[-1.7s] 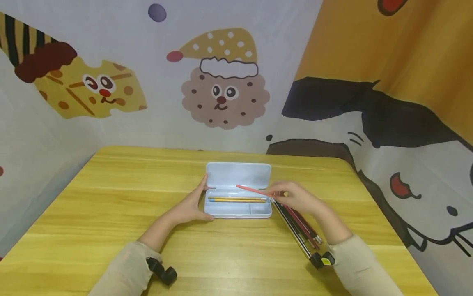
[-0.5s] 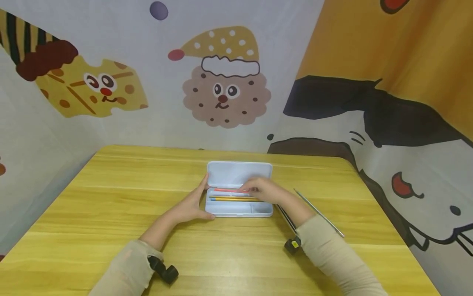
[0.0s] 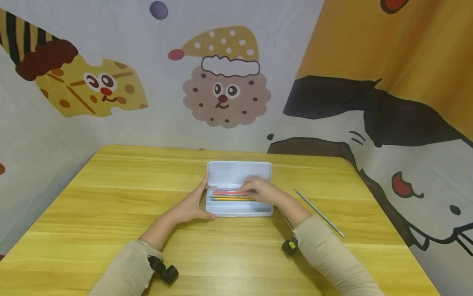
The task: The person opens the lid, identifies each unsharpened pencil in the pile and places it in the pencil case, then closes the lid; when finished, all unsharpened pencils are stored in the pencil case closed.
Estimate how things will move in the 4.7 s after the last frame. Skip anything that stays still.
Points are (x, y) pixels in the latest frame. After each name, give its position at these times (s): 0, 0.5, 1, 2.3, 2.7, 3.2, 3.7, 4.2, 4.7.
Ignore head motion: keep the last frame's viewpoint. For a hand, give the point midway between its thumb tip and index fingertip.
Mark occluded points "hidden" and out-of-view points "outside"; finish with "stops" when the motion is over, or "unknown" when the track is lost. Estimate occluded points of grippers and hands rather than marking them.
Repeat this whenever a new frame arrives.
right hand: (241, 196) (245, 193) (271, 194) (300, 220) (300, 221) (298, 221) (296, 221) (298, 220) (301, 217)

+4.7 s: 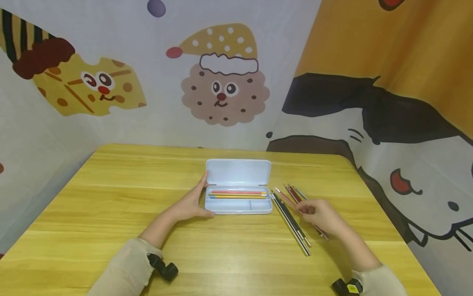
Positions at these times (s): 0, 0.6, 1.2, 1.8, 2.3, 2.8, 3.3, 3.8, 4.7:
red pencil: (299, 211) (285, 199) (257, 190) (237, 192) (235, 197) (237, 195) (237, 195) (237, 195) hidden
right hand: (300, 214) (289, 204) (261, 194) (242, 195) (238, 198) (242, 197) (267, 204) (286, 216) (291, 224)

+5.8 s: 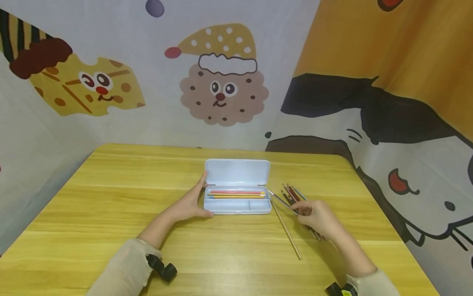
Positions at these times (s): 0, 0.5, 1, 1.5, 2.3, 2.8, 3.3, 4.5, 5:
black pencil: (294, 212) (284, 202) (259, 190) (243, 190) (235, 197) stops
right hand: (296, 215) (287, 205) (265, 195) (249, 194) (239, 197) (243, 194) (263, 202) (281, 225) (284, 225)

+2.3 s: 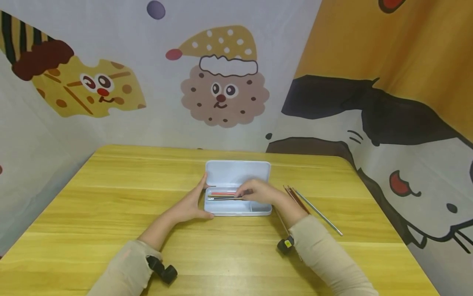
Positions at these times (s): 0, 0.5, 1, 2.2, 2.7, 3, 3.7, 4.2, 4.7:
gold pencil: (285, 229) (285, 229) (285, 229) (285, 229) (289, 229) (290, 228) (283, 210) (262, 197) (243, 193)
right hand: (239, 199) (244, 196) (264, 203) (282, 227) (285, 227) (287, 226) (281, 210) (264, 198) (248, 195)

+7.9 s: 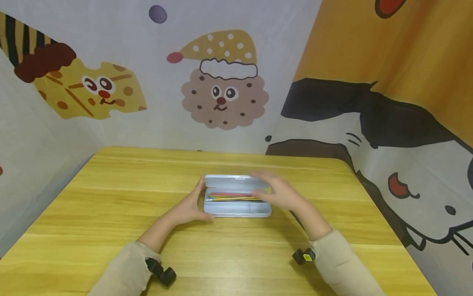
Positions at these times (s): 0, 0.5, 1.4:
left hand: (209, 195) (216, 193) (220, 218)
right hand: (252, 184) (255, 198) (259, 222)

